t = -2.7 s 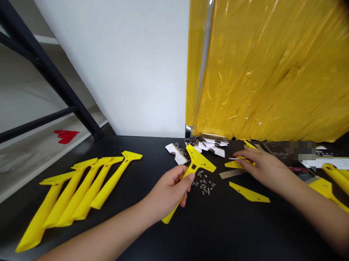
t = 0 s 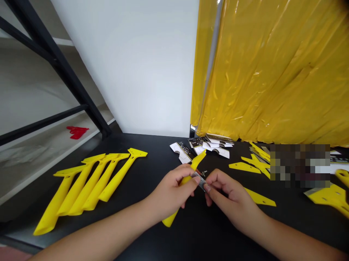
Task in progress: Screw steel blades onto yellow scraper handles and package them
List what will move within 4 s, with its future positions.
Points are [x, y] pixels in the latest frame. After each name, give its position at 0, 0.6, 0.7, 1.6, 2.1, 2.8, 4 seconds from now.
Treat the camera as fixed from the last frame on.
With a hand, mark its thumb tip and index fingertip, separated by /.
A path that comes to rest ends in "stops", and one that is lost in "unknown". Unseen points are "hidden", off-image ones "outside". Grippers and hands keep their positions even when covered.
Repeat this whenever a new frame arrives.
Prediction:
yellow scraper handle: [183, 188] [182, 189] [182, 189] [183, 189] [182, 188] [183, 190] [175, 202]
steel blade: [201, 182] [199, 181] [199, 181] [199, 184] [209, 195] [218, 170] [204, 176]
small screwdriver: hidden hidden hidden hidden hidden [238, 161] [214, 177]
left hand: [204, 179]/[203, 189] [200, 180]/[202, 189] [201, 180]/[202, 188] [203, 179]/[200, 190] [198, 169]/[200, 170] [199, 166]/[200, 171] [198, 168]/[198, 178]
right hand: [204, 185]/[206, 193] [202, 184]/[205, 192] [202, 185]/[206, 193] [202, 188]/[204, 195] [203, 187]/[210, 194] [226, 166]/[225, 170] [211, 181]/[214, 186]

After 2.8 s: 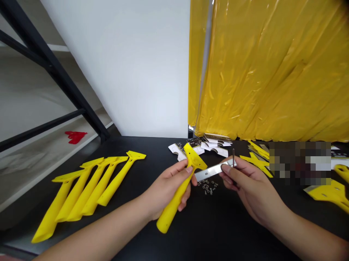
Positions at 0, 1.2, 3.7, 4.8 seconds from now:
yellow scraper handle: [180, 191] [172, 205] [169, 210] [169, 211]
steel blade: [215, 170] [202, 177] [197, 178] [198, 180]
small screwdriver: [234, 160] [211, 177] [246, 185] hidden
left hand: [195, 167]/[197, 172] [195, 169]/[195, 179] [197, 175]/[195, 187] [199, 177]/[195, 189]
right hand: [222, 166]/[222, 170] [209, 182]/[212, 186] [248, 199]/[254, 198] unknown

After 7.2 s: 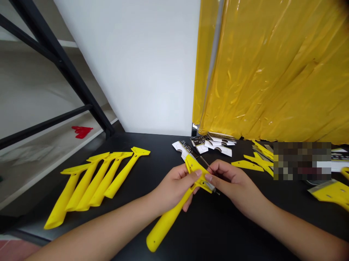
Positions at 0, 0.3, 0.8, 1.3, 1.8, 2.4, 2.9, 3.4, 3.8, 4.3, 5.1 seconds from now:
yellow scraper handle: [178, 207] [177, 207] [178, 205] [178, 205] [178, 205] [178, 201] [180, 197] [179, 199] [179, 206] [179, 205] [179, 208]
steel blade: [207, 180] [207, 179] [206, 180] [205, 180] [205, 180] [212, 177] [212, 176] [221, 178] [212, 183] [213, 181] [210, 181]
yellow clamp plate: [200, 173] [200, 174] [200, 172] [201, 171] [204, 169] [218, 155] [216, 161] stops
small screwdriver: [208, 166] [211, 163] [211, 162] [210, 163] [213, 162] [223, 152] [216, 166] [215, 164] [209, 168] [210, 164] [211, 169]
left hand: [204, 170]/[202, 180] [206, 174]/[203, 181] [202, 170]/[200, 179] [202, 168]/[200, 179] [202, 168]/[202, 180] [201, 167]/[196, 178] [200, 167]/[197, 175] [199, 168]/[198, 177] [206, 176]/[206, 186] [207, 176]/[207, 186] [211, 181]/[209, 192]
right hand: [205, 175]/[208, 180] [205, 173]/[209, 177] [204, 173]/[206, 177] [206, 174]/[212, 179] [207, 172]/[213, 177] [221, 157]/[226, 163] [211, 170]/[223, 173] [215, 168]/[221, 176] [208, 174]/[221, 184] [208, 172]/[215, 183] [205, 173]/[210, 184]

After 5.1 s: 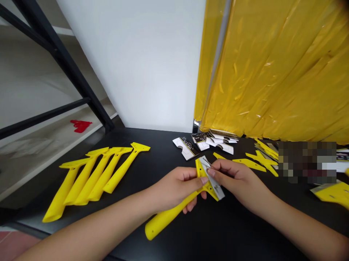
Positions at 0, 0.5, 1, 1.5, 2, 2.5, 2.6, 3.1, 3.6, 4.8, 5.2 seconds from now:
yellow scraper handle: [178, 205] [178, 207] [175, 214] [173, 207] [173, 207] [173, 208] [173, 209] [175, 210] [175, 208] [176, 207] [175, 210]
steel blade: [212, 178] [212, 180] [211, 189] [204, 177] [205, 179] [204, 180] [205, 182] [212, 186] [209, 183] [208, 175] [209, 179]
yellow clamp plate: [220, 157] [220, 157] [220, 157] [225, 161] [226, 160] [213, 178] [211, 180] [208, 183] [206, 178] [206, 177] [208, 183]
small screwdriver: [212, 167] [211, 167] [210, 176] [234, 161] [232, 162] [217, 167] [216, 171] [212, 170] [212, 171] [213, 174] [210, 168]
left hand: [213, 179]/[210, 189] [214, 179]/[209, 190] [216, 191]/[204, 201] [210, 178]/[201, 188] [210, 181]/[203, 189] [205, 179]/[205, 187] [204, 178]/[204, 187] [210, 181]/[207, 187] [205, 177]/[204, 187] [205, 175]/[201, 184] [209, 178]/[205, 186]
right hand: [207, 170]/[210, 181] [206, 171]/[210, 182] [204, 179]/[214, 191] [228, 164]/[231, 163] [223, 166]/[231, 167] [208, 179]/[219, 185] [207, 181]/[216, 186] [206, 178]/[216, 186] [210, 179]/[215, 185] [206, 185]/[216, 184] [206, 175]/[212, 181]

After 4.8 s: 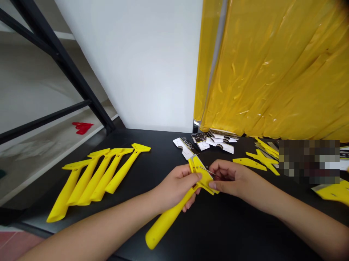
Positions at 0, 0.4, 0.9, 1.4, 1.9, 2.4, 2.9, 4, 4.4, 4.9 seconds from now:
yellow scraper handle: [177, 207] [176, 210] [177, 209] [177, 209] [176, 206] [191, 186] [185, 192] [182, 191] [185, 193] [182, 196]
steel blade: [208, 174] [209, 178] [212, 178] [212, 178] [209, 175] [208, 171] [206, 156] [204, 153] [206, 156] [204, 157]
yellow clamp plate: [204, 176] [207, 181] [207, 181] [207, 181] [205, 178] [204, 176] [204, 162] [201, 160] [203, 162] [203, 164]
small screwdriver: [213, 173] [209, 167] [209, 166] [210, 166] [211, 164] [214, 164] [224, 156] [225, 156] [224, 158] [222, 159]
left hand: [204, 175]/[201, 183] [209, 178]/[205, 186] [211, 180]/[206, 185] [211, 184]/[205, 186] [209, 182]/[204, 188] [194, 183]/[198, 169] [200, 161]/[196, 149] [195, 156]/[192, 143] [201, 164]/[193, 144] [203, 165]/[202, 174]
right hand: [206, 184]/[216, 184] [206, 174]/[212, 181] [206, 173]/[210, 182] [207, 173]/[211, 181] [208, 172]/[212, 179] [205, 177]/[217, 189] [216, 167]/[222, 175] [219, 162]/[220, 174] [217, 165]/[223, 179] [215, 166]/[224, 183]

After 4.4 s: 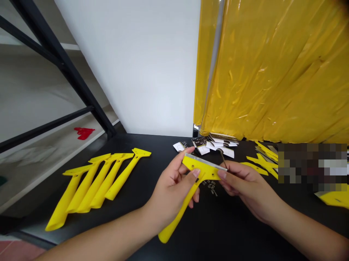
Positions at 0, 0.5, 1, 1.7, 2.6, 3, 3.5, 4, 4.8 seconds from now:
yellow scraper handle: [185, 199] [183, 203] [183, 203] [180, 202] [180, 207] [181, 205] [181, 205] [181, 205] [184, 209]
steel blade: [207, 162] [204, 163] [204, 164] [198, 160] [200, 162] [199, 161] [200, 161] [199, 162] [206, 166]
yellow clamp plate: [203, 168] [203, 170] [203, 171] [196, 167] [199, 170] [197, 168] [198, 169] [198, 169] [204, 174]
small screwdriver: [225, 163] [223, 165] [223, 168] [221, 171] [230, 172] [236, 172] [234, 176] [237, 173] [232, 173]
left hand: [201, 170]/[193, 149] [203, 171]/[202, 180] [204, 172]/[203, 183] [199, 166]/[195, 182] [201, 168]/[197, 186] [200, 169]/[197, 185] [201, 167]/[198, 181] [201, 168]/[198, 187] [205, 173]/[202, 195]
right hand: [217, 171]/[224, 185] [215, 172]/[225, 189] [215, 173]/[228, 192] [223, 169]/[211, 166] [215, 171]/[214, 174] [220, 173]/[219, 174] [219, 175]/[219, 178] [221, 170]/[226, 183] [215, 180]/[222, 185]

